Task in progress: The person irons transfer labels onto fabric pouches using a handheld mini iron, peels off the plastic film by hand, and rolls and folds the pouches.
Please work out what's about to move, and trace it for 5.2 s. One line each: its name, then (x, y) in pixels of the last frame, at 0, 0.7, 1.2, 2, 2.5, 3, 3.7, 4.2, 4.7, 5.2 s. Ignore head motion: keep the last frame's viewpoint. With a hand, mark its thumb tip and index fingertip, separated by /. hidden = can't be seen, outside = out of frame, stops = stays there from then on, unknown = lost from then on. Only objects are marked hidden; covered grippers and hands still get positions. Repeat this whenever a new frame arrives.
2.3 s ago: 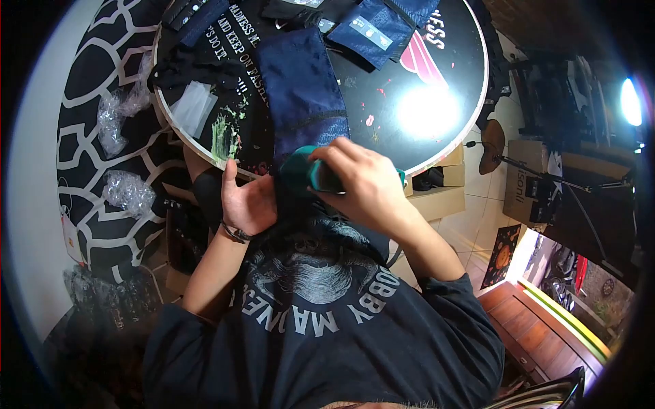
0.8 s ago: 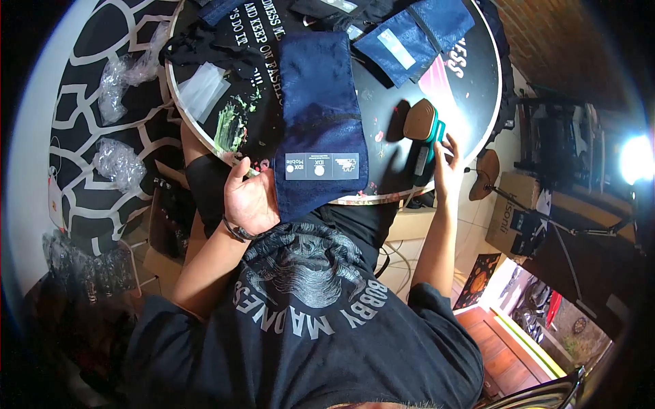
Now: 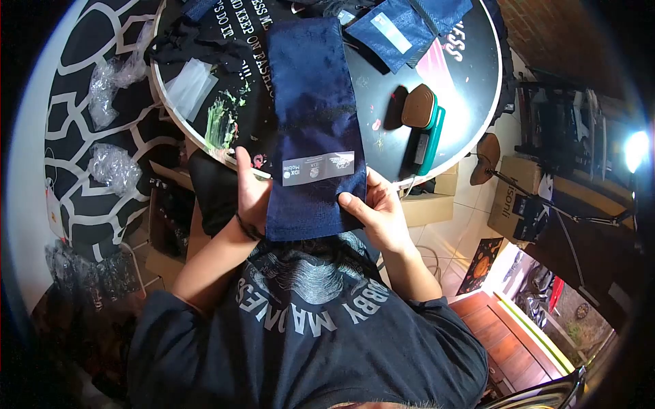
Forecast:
teal mini iron: (426, 125) (426, 125) (426, 125) (436, 139) (334, 176) (335, 176) (334, 175) (335, 172) (335, 174) (320, 178)
navy blue fabric pouch: (315, 128) (319, 128) (315, 123) (312, 122) (314, 118) stops
logo transfer label on navy fabric: (318, 168) (323, 168) (314, 168) (314, 171) (292, 171) (291, 172) (290, 169) (291, 168) (293, 169) (303, 169)
left hand: (229, 150)/(321, 158) (282, 161)/(321, 160) (280, 167)/(312, 164) (276, 168)/(309, 165) (253, 147)/(308, 156) (245, 148)/(307, 156) (239, 146)/(305, 154) (240, 144)/(308, 153) (240, 142)/(310, 154) (228, 147)/(304, 156)
right hand: (340, 197)/(337, 171) (356, 193)/(360, 191) (400, 161)/(417, 151) (429, 151)/(460, 126) (346, 197)/(349, 158) (346, 195)/(347, 157) (348, 194)/(348, 155) (348, 192)/(349, 154) (347, 193)/(349, 158) (336, 198)/(334, 158)

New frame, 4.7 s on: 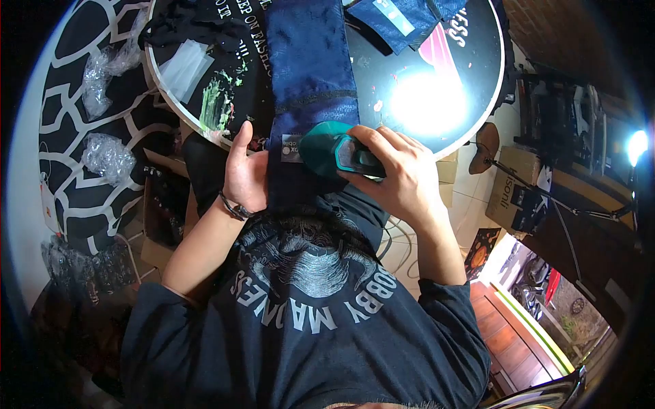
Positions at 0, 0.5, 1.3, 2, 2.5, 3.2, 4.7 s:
teal mini iron: (338, 151) (322, 155) (402, 130) (369, 157) (366, 155) (365, 154) (442, 98)
logo transfer label on navy fabric: (292, 148) (303, 148) (320, 148) (313, 156) stops
left hand: (237, 120)/(310, 133) (224, 126)/(303, 135) (236, 119)/(313, 123) (245, 131)/(325, 142) (239, 133)/(324, 140) (238, 129)/(322, 139) (263, 149)/(284, 145)
right hand: (350, 173)/(353, 134) (339, 178)/(336, 135) (402, 158)/(426, 122) (366, 180)/(400, 139) (367, 177)/(400, 138) (364, 180)/(396, 138) (452, 101)/(462, 96)

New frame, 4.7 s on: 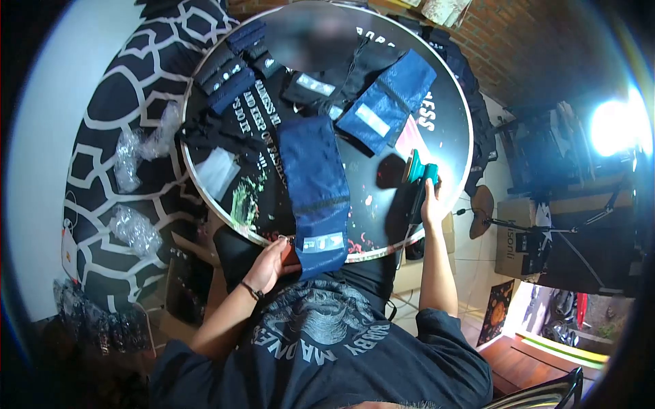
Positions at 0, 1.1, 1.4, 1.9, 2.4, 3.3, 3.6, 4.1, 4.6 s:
navy blue fabric pouch: (316, 194) (320, 192) (321, 197) (334, 197) (432, 105) (420, 114) stops
orange rectangular pad: (290, 254) (253, 229) (250, 231) hidden hidden (282, 187) (281, 193) stops
logo transfer label on navy fabric: (323, 243) (322, 238) (322, 235) (322, 234) (400, 136) (408, 118) stops
left hand: (283, 239)/(299, 237) (245, 223)/(239, 211) (243, 227)/(237, 215) (269, 171)/(282, 164) (381, 145)/(385, 144) (289, 189)/(288, 161) (283, 190)/(291, 163) (277, 247)/(286, 232) (290, 224)/(295, 204)
right hand: (428, 181)/(437, 174) (311, 138)/(298, 114) (317, 140)/(307, 124) (363, 165)/(353, 128) (474, 63)/(473, 45) (476, 177)/(480, 173) (439, 254)/(437, 253) (423, 236)/(418, 239) (433, 259)/(439, 260)

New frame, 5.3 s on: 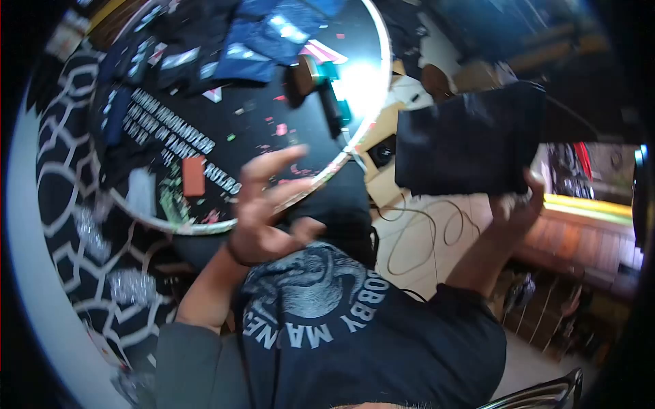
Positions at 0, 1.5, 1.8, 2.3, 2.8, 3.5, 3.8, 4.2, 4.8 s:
black fabric pouch: (469, 141) (211, 150) (191, 158) (207, 161) (212, 163) (216, 167) (221, 171) (219, 173) (214, 175)
orange rectangular pad: (193, 175) (187, 176) (198, 231) hidden hidden hidden hidden hidden hidden
logo transfer label on black fabric: hidden (254, 194) (236, 187) (247, 194) (254, 201) (255, 207) stops
left hand: (320, 222)/(313, 180) (191, 182)/(177, 177) (196, 229)/(191, 215) (233, 206)/(245, 196) (228, 210)/(238, 200) (238, 219)/(246, 212) (231, 223)/(246, 215) stops
right hand: (533, 174)/(521, 139) (280, 196)/(287, 187) (256, 188)/(266, 161) (266, 208)/(269, 156) (279, 214)/(275, 175) (282, 204)/(283, 172) (283, 201)/(281, 181) (279, 208)/(278, 188) (268, 217)/(269, 194)

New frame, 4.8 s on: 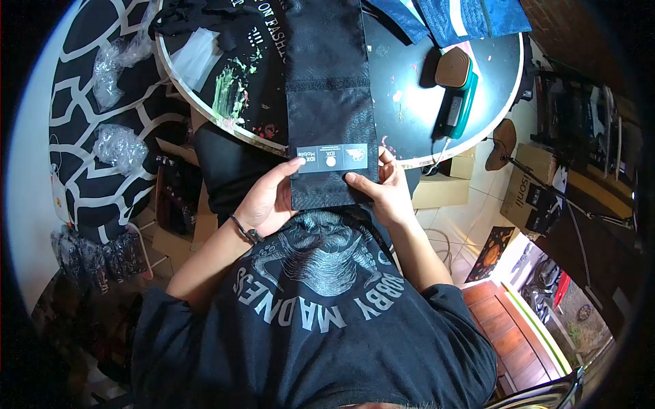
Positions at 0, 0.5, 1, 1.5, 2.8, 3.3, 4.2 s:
teal mini iron: (458, 89) (458, 89) (458, 89) (458, 89) (460, 82) (461, 126) (315, 164)
black fabric pouch: (330, 99) (329, 98) (329, 98) (329, 97) (331, 87) stops
left hand: (299, 161)/(318, 158) (295, 152)/(319, 151) (296, 156)/(316, 153) (299, 161)/(316, 154) (298, 160)/(315, 156) (299, 159)/(318, 152) (255, 131)/(307, 143)
right hand: (346, 177)/(358, 153) (352, 176)/(364, 159) (355, 181)/(368, 163) (367, 169)/(372, 155) (451, 101)/(476, 95) (452, 149)/(474, 120) (343, 192)/(340, 141)

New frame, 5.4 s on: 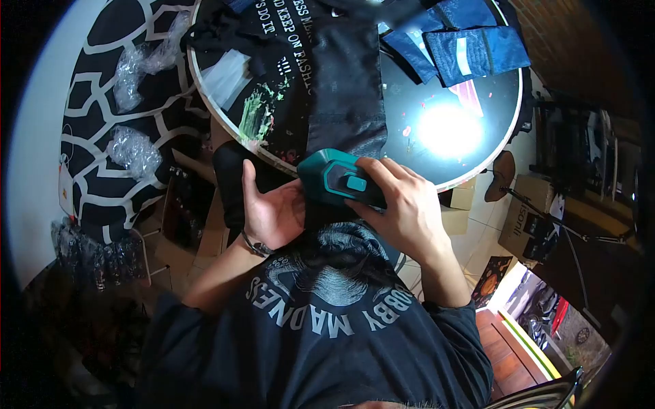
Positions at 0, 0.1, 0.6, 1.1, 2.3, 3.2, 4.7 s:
teal mini iron: (338, 178) (337, 177) (336, 176) (331, 179) (356, 183) (351, 183) (346, 170)
black fabric pouch: (346, 107) (345, 106) (342, 111) (348, 109) (358, 100) (351, 106) (349, 114)
left hand: (236, 161)/(323, 172) (237, 158)/(325, 172) (245, 155)/(326, 170) (308, 192)/(323, 174) (308, 182)/(331, 167) (307, 178)/(332, 166) (327, 177)/(342, 172)
right hand: (358, 203)/(362, 166) (360, 202)/(363, 164) (360, 205)/(361, 163) (349, 212)/(350, 170) (511, 341)/(473, 343) outside (357, 201)/(365, 157)

